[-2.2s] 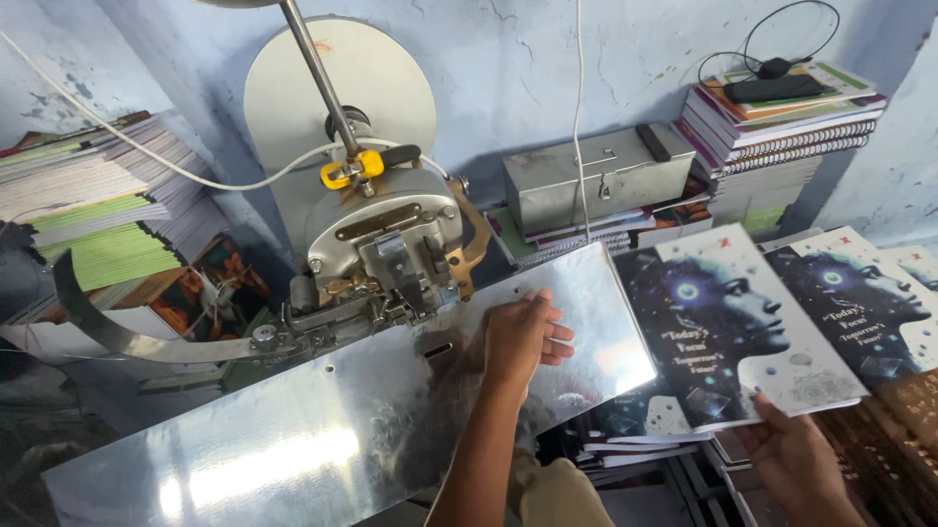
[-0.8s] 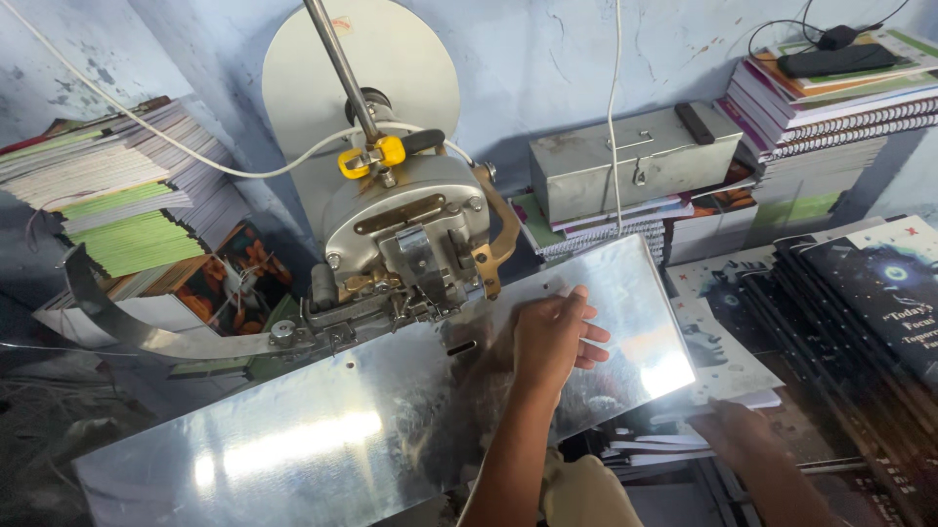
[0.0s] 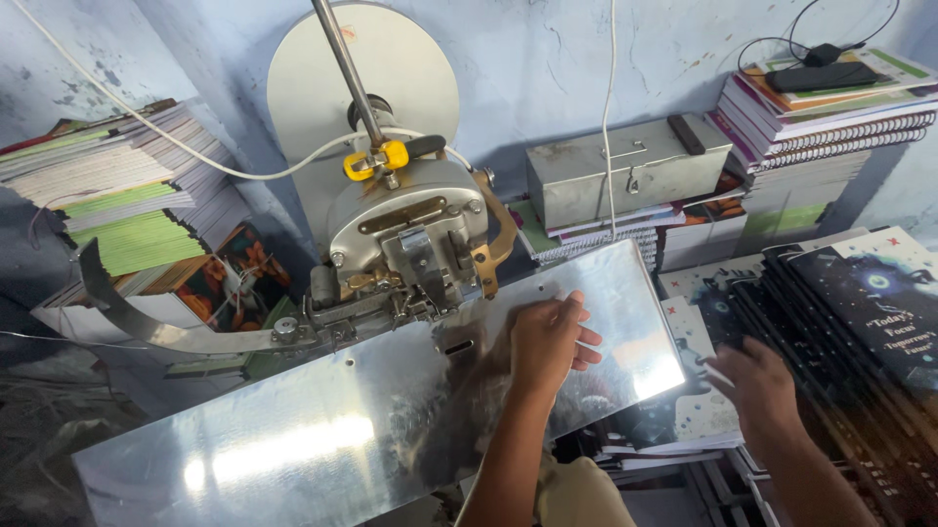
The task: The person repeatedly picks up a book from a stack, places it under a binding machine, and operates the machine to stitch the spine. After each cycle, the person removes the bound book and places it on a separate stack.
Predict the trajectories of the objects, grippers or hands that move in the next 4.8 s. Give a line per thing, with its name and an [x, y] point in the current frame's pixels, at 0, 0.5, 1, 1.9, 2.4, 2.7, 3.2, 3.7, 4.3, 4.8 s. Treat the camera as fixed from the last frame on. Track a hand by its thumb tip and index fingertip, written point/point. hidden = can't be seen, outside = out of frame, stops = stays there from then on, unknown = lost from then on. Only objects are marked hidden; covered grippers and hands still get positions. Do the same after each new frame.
left hand: [578, 297]/[588, 318] [579, 298]/[589, 322] [573, 310]/[590, 329] [517, 346]/[499, 308] [421, 366]/[399, 341] [382, 386]/[357, 361] [346, 404]/[277, 375] [350, 406]/[284, 372] [349, 406]/[286, 373] [318, 419]/[292, 390]
right hand: [726, 357]/[747, 350] [643, 305]/[660, 262] [566, 289]/[557, 255] [553, 281]/[549, 268] [553, 280]/[550, 271] [553, 278]/[549, 269] [552, 277]/[552, 268] [526, 323]/[536, 277] [432, 389]/[422, 350] [340, 416]/[312, 377]

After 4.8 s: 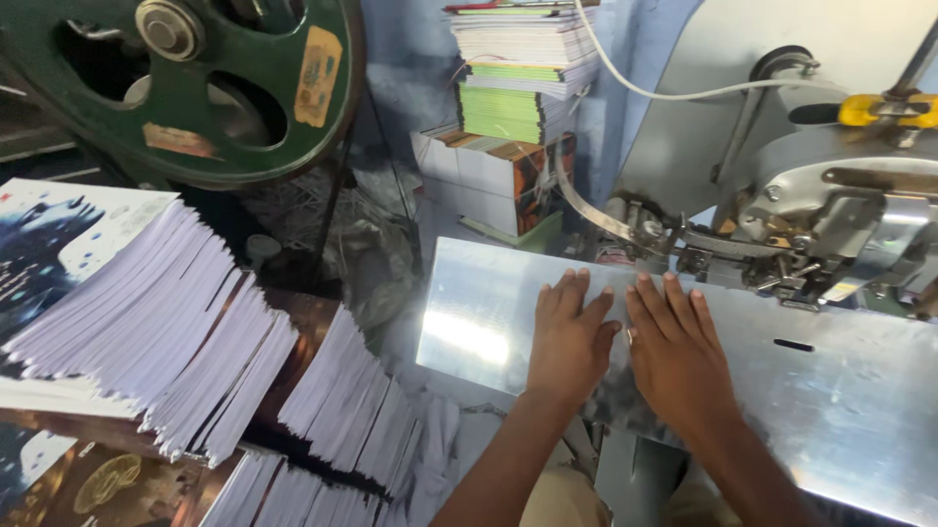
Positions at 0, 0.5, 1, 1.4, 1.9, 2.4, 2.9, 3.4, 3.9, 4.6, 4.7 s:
notebook with blue face cover: [51, 249] [51, 249] [51, 249] [51, 249] [51, 249] outside outside outside outside outside outside
left hand: [614, 327]/[610, 291] [568, 330]/[576, 301] [386, 303]/[379, 258] [196, 298]/[154, 250] [129, 317]/[47, 283] [127, 330]/[76, 291] [126, 351]/[115, 309] [146, 352]/[139, 311] [189, 393]/[169, 351] [212, 427]/[202, 382] [232, 435]/[224, 393]
right hand: [634, 337]/[632, 291] [588, 305]/[606, 252] [596, 303]/[627, 261] [605, 287]/[623, 263] [591, 286]/[599, 275] [605, 287]/[614, 276] [602, 289]/[624, 260] [525, 311]/[538, 269] [365, 327]/[355, 312] [281, 335]/[266, 330] [281, 343]/[271, 331]

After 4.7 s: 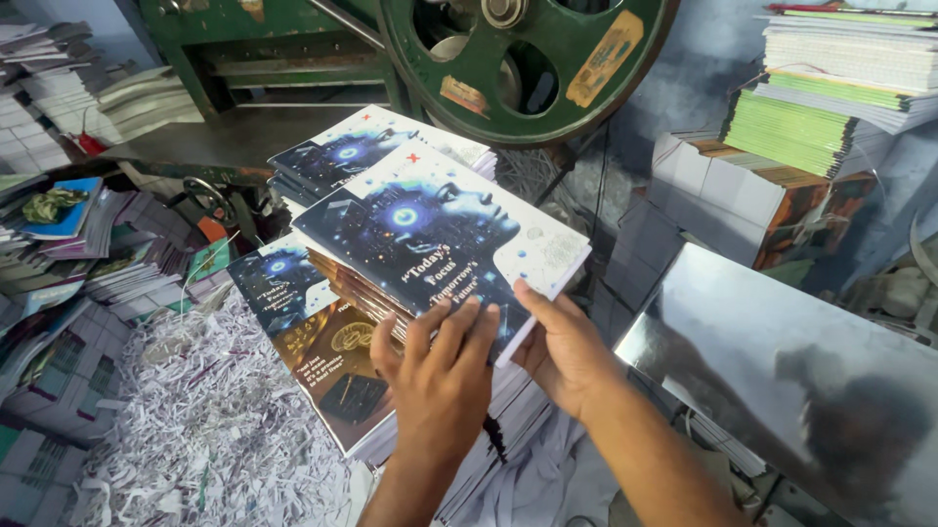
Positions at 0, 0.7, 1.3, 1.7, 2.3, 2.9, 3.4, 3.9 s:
notebook with blue face cover: [443, 246] [602, 286] [697, 354] [767, 368] [811, 402] [795, 430] [771, 415] [733, 384]
left hand: [479, 343]/[489, 307] [599, 397]/[562, 329] [685, 286]/[713, 209] [775, 312]/[808, 266] [815, 349]/[839, 316] [725, 327]/[692, 296] [642, 345]/[641, 332] [608, 378]/[615, 367]
right hand: [525, 286]/[510, 274] [676, 346]/[666, 318] [790, 418]/[776, 382] [848, 450]/[831, 408] [878, 485]/[857, 450] [888, 510]/[870, 467] [882, 494]/[867, 451] [873, 448]/[841, 406]

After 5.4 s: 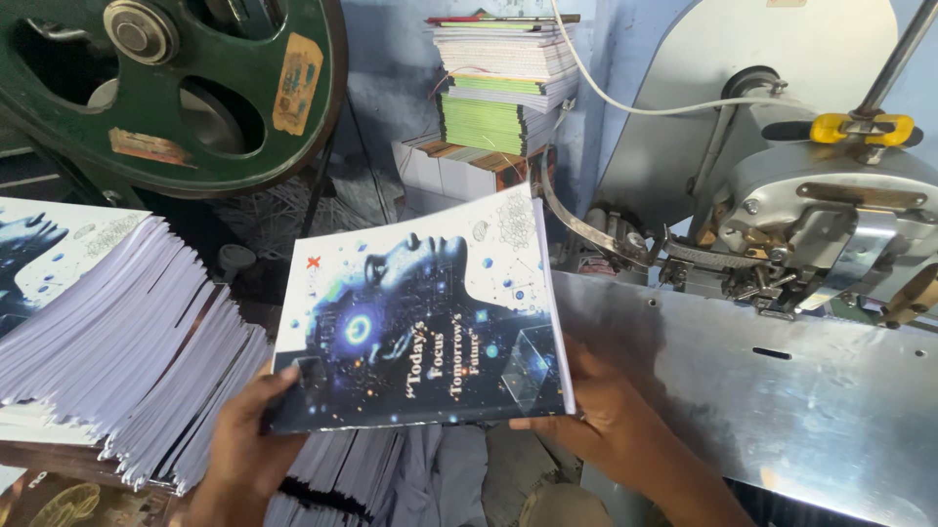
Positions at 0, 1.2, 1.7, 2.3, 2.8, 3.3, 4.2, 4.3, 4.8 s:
notebook with blue face cover: [425, 319] [443, 322] [477, 318] [499, 339] [539, 348] [586, 359] [642, 372] [647, 375] [682, 382]
left hand: [287, 365]/[319, 345] [354, 262]/[353, 255] [412, 244]/[394, 241] [438, 261]/[414, 264] [469, 268]/[435, 271] [514, 280]/[476, 283] [565, 292]/[524, 295] [570, 293]/[528, 295] [602, 302]/[571, 269]
right hand: [526, 429]/[511, 412] [528, 307]/[518, 303] [559, 296]/[570, 318] [577, 312]/[606, 339] [625, 319]/[658, 351] [681, 333]/[715, 362] [746, 350]/[783, 390] [754, 351]/[794, 393] [793, 366]/[851, 361]

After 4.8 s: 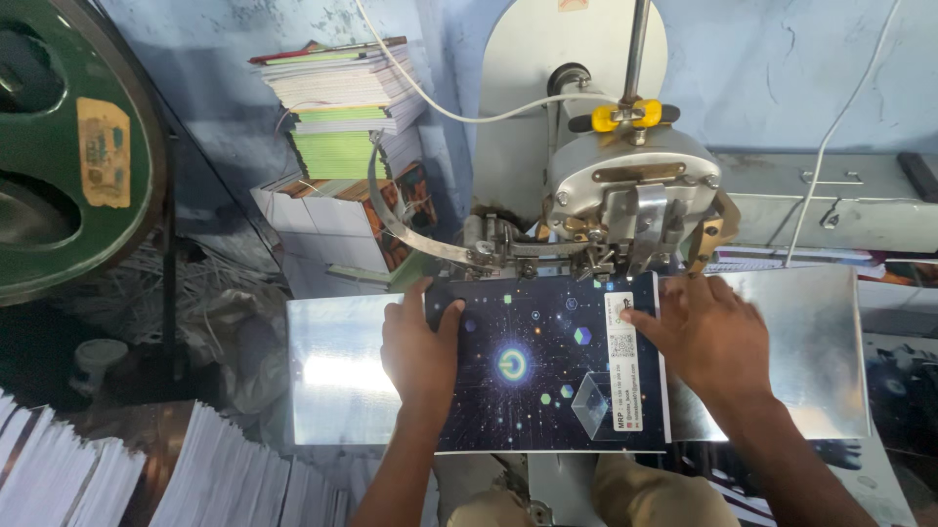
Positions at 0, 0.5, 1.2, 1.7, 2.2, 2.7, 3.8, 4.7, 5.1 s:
notebook with blue face cover: [545, 363] [559, 363] [558, 368] [568, 368] [605, 363] [627, 362] [662, 362] [665, 362] [677, 362]
left hand: [459, 307]/[425, 282] [472, 309]/[440, 284] [470, 314]/[431, 288] [474, 324]/[455, 297] [508, 319]/[489, 292] [530, 318]/[513, 292] [561, 321]/[545, 290] [566, 319]/[547, 290] [575, 321]/[560, 289]
right hand: [631, 321]/[674, 304] [645, 323]/[656, 270] [643, 327]/[654, 274] [653, 322]/[662, 270] [652, 310]/[658, 265] [657, 312]/[653, 267] [667, 317]/[657, 269] [670, 317]/[658, 267] [664, 311]/[668, 265]

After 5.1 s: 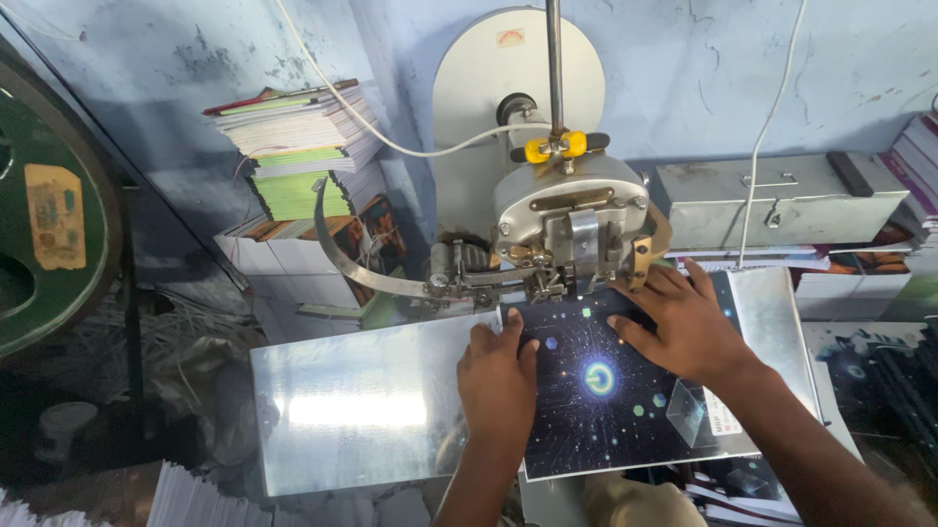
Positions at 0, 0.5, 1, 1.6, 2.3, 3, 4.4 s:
notebook with blue face cover: [633, 376] [663, 375] [670, 374] [688, 370] [691, 373] [688, 370] [756, 357]
left hand: [532, 345]/[515, 314] [559, 344]/[541, 311] [567, 346]/[550, 315] [582, 350]/[565, 316] [585, 354]/[566, 321] [585, 354]/[569, 319] [613, 381]/[580, 326]
right hand: [616, 326]/[617, 281] [598, 328]/[601, 290] [598, 324]/[603, 292] [614, 321]/[610, 284] [614, 321]/[611, 288] [635, 330]/[644, 294] [787, 308]/[779, 281]

